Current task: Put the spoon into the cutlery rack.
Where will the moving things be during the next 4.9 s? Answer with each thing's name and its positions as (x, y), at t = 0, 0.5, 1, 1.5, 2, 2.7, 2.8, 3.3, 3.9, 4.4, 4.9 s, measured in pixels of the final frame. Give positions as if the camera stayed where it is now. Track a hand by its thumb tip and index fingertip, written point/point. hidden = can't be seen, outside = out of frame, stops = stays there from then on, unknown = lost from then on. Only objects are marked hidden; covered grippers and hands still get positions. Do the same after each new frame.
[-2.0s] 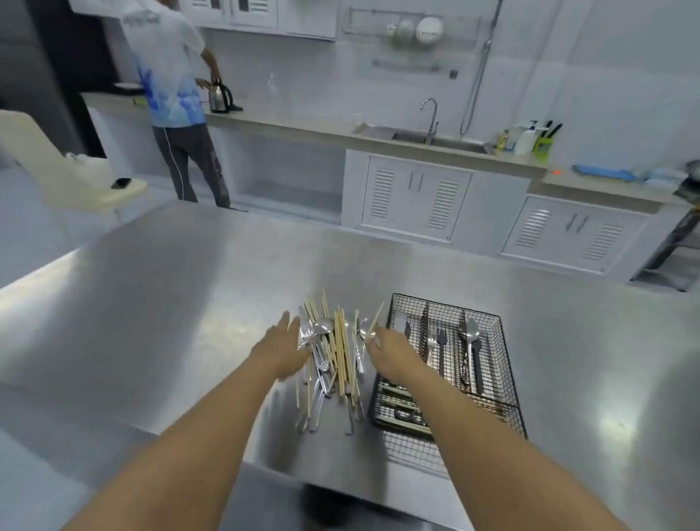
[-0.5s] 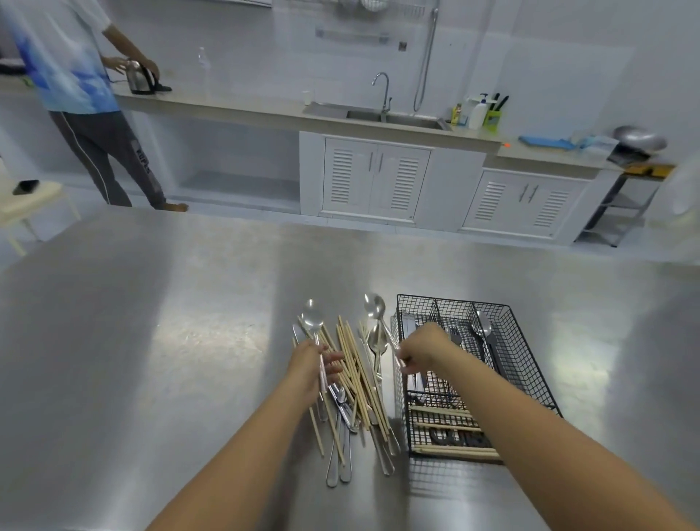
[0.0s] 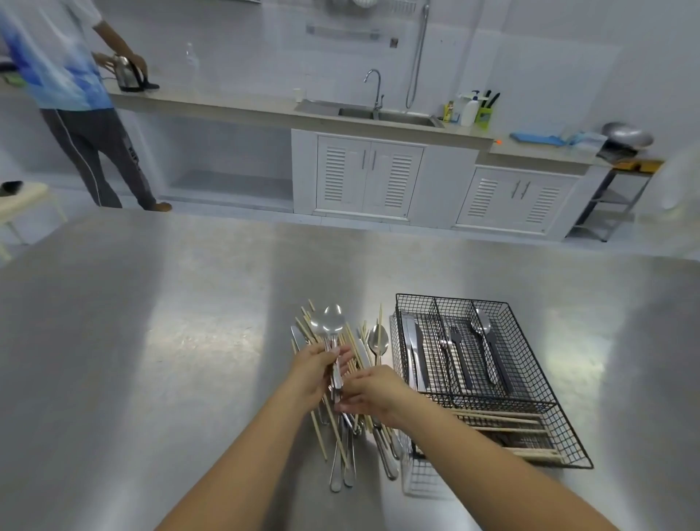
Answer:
bunch of metal spoons: (334, 345) (313, 354) (322, 351) (338, 348) (425, 329) (488, 338) (490, 339) (504, 338) (503, 341) (489, 333) (513, 337)
metal spoon: (378, 359) (378, 356) (373, 351) (389, 333) (491, 317) (509, 348) (508, 348) (530, 357) (530, 357) hidden hidden
left hand: (338, 354)/(344, 349) (319, 359)/(323, 350) (328, 359)/(334, 350) (344, 357)/(349, 347) (433, 338)/(435, 333) (501, 345)/(495, 337) (501, 345)/(496, 338) (520, 347)/(517, 342) (513, 352)/(515, 345) (502, 344)/(498, 335) (527, 350)/(522, 346)
right hand: (341, 393)/(339, 391) (390, 348)/(390, 349) (381, 351)/(381, 357) (394, 340)/(395, 338) (486, 325)/(485, 325) (511, 356)/(507, 349) (511, 357)/(506, 345) (513, 329)/(511, 334) (503, 339)/(501, 329) (508, 330)/(502, 334) (506, 331)/(510, 335)

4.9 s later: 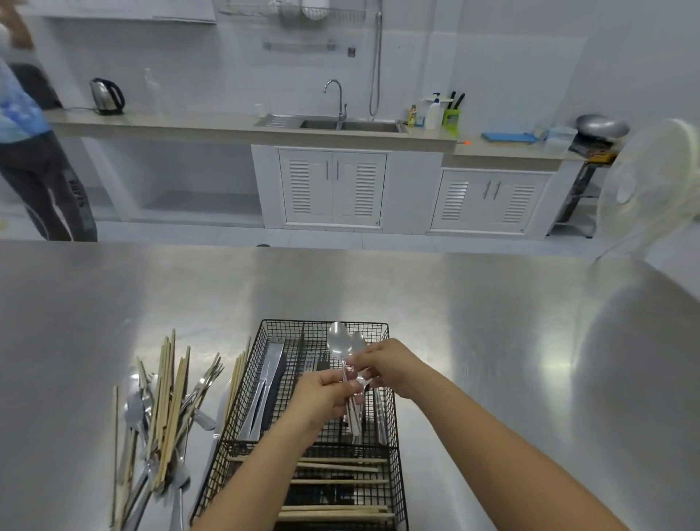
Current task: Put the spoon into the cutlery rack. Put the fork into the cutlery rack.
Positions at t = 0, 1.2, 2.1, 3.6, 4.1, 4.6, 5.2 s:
bunch of metal spoons: (347, 370) (358, 384) stops
bunch of metal forks: hidden hidden (112, 428) (95, 422) (95, 422) (89, 419) (99, 419)
left hand: (358, 385)/(360, 379) (225, 371)/(236, 368) (98, 436)/(96, 437) (94, 402)/(105, 410) (119, 398)/(121, 416) (99, 404)/(107, 414) (125, 397)/(129, 413)
right hand: (344, 363)/(350, 367) (361, 354)/(369, 357) (196, 399)/(200, 398) (154, 413)/(160, 410) (141, 399)/(150, 404) (122, 407)/(143, 406) (132, 406)/(133, 418)

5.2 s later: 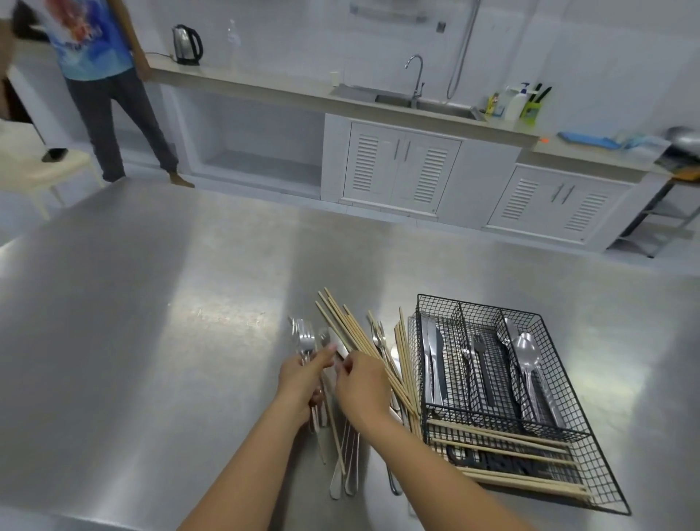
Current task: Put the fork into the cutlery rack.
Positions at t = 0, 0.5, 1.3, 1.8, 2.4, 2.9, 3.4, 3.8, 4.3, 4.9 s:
bunch of metal forks: (308, 363) (298, 363) (275, 368) (317, 365) (314, 362) (313, 359) (343, 358) (416, 360) (459, 359) (483, 366)
left hand: (335, 347)/(330, 362) (299, 344)/(311, 352) (275, 349)/(289, 354) (327, 348)/(335, 345) (323, 356)/(328, 349) (326, 354)/(330, 348) (351, 365)/(355, 346) (429, 360)/(430, 343) (475, 362)/(468, 340) (508, 365)/(502, 356)
right hand: (341, 357)/(339, 368) (379, 354)/(368, 349) (346, 351)/(363, 346) (335, 332)/(339, 337) (391, 358)/(392, 348) (388, 355)/(390, 351) (383, 352)/(380, 344) (435, 353)/(427, 347) (497, 366)/(491, 361) (498, 342)/(493, 348)

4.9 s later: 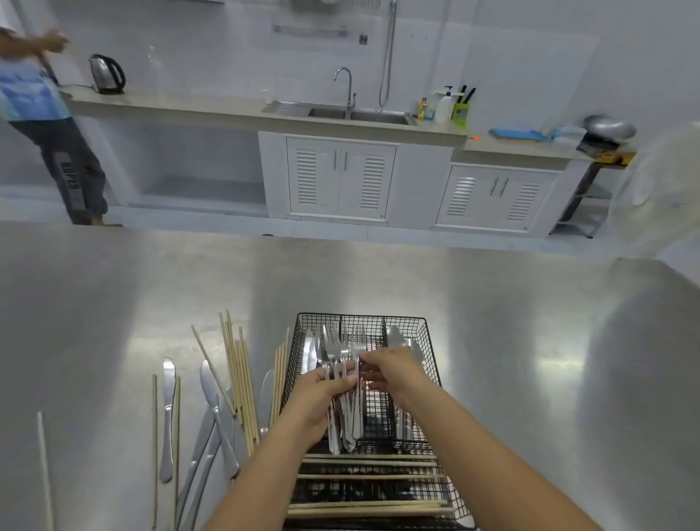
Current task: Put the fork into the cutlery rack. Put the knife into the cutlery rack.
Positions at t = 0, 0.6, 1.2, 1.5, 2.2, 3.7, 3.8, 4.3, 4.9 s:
bunch of metal forks: (342, 385) (320, 388) (343, 391) (328, 377) (342, 377) (364, 378) (365, 379) (359, 386) (359, 386)
left hand: (360, 382)/(360, 372) (337, 379)/(332, 368) (357, 366)/(354, 368) (330, 365)/(338, 360) (352, 372)/(355, 369) (367, 377)/(368, 367) (366, 374)/(366, 368) (308, 333)/(309, 331) (141, 425)/(135, 432)
right hand: (360, 357)/(357, 364) (369, 367)/(371, 364) (369, 363)/(367, 368) (358, 375)/(364, 374) (417, 356)/(413, 356) (413, 393)/(403, 393) (413, 395)/(404, 394) (397, 389)/(389, 388) (251, 405)/(244, 405)

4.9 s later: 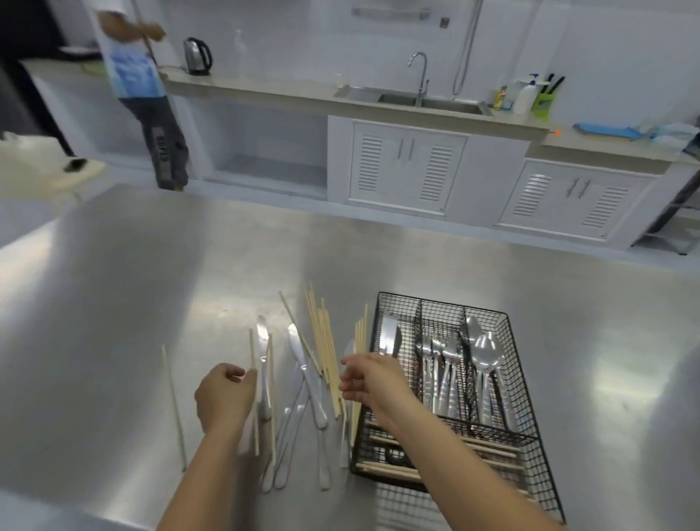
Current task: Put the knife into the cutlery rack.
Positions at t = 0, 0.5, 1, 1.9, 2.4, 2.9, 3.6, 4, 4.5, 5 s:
bunch of table knives: (303, 400) (300, 395) (302, 397) (309, 387) (321, 394) (355, 398) (413, 397) (413, 396) (362, 395) (326, 375)
left hand: (248, 369)/(241, 374) (271, 365)/(269, 356) (264, 371)/(264, 372) (278, 354)/(268, 354) (276, 346)/(272, 344) (279, 342)/(286, 341) (345, 408)/(341, 412) (343, 391)/(343, 406) (357, 335)/(377, 363) (296, 315)/(300, 337)
right hand: (348, 367)/(340, 365) (300, 387)/(315, 387) (290, 387)/(312, 385) (319, 383)/(322, 375) (322, 385)/(328, 373) (352, 350)/(339, 364) (416, 347)/(401, 355) (410, 357)/(403, 356) (335, 362)/(333, 378) (343, 370)/(322, 396)

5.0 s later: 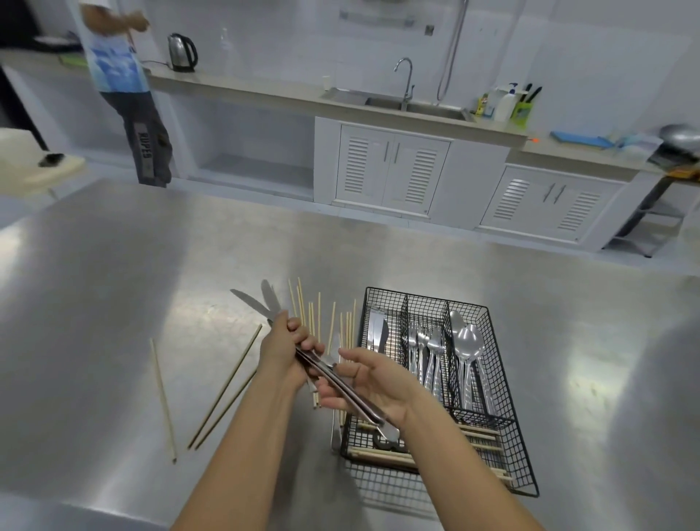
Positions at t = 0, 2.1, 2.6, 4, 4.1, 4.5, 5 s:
bunch of table knives: (317, 363) (273, 357) (265, 353) (355, 347) (356, 348) (326, 339) (332, 343)
table knife: (336, 414) (325, 401) (329, 375) (366, 346) (369, 345) stops
left hand: (287, 307)/(291, 327) (293, 343)/(301, 342) (285, 339)/(293, 338) (370, 344)/(383, 339) (371, 343)/(385, 342) (343, 334)/(354, 325) (347, 339)/(353, 334)
right hand: (334, 358)/(314, 382) (313, 391)/(316, 397) (332, 373)/(337, 372) (359, 327)/(361, 334) (364, 331)/(367, 334) (373, 338)/(382, 339) (373, 319)/(373, 331)

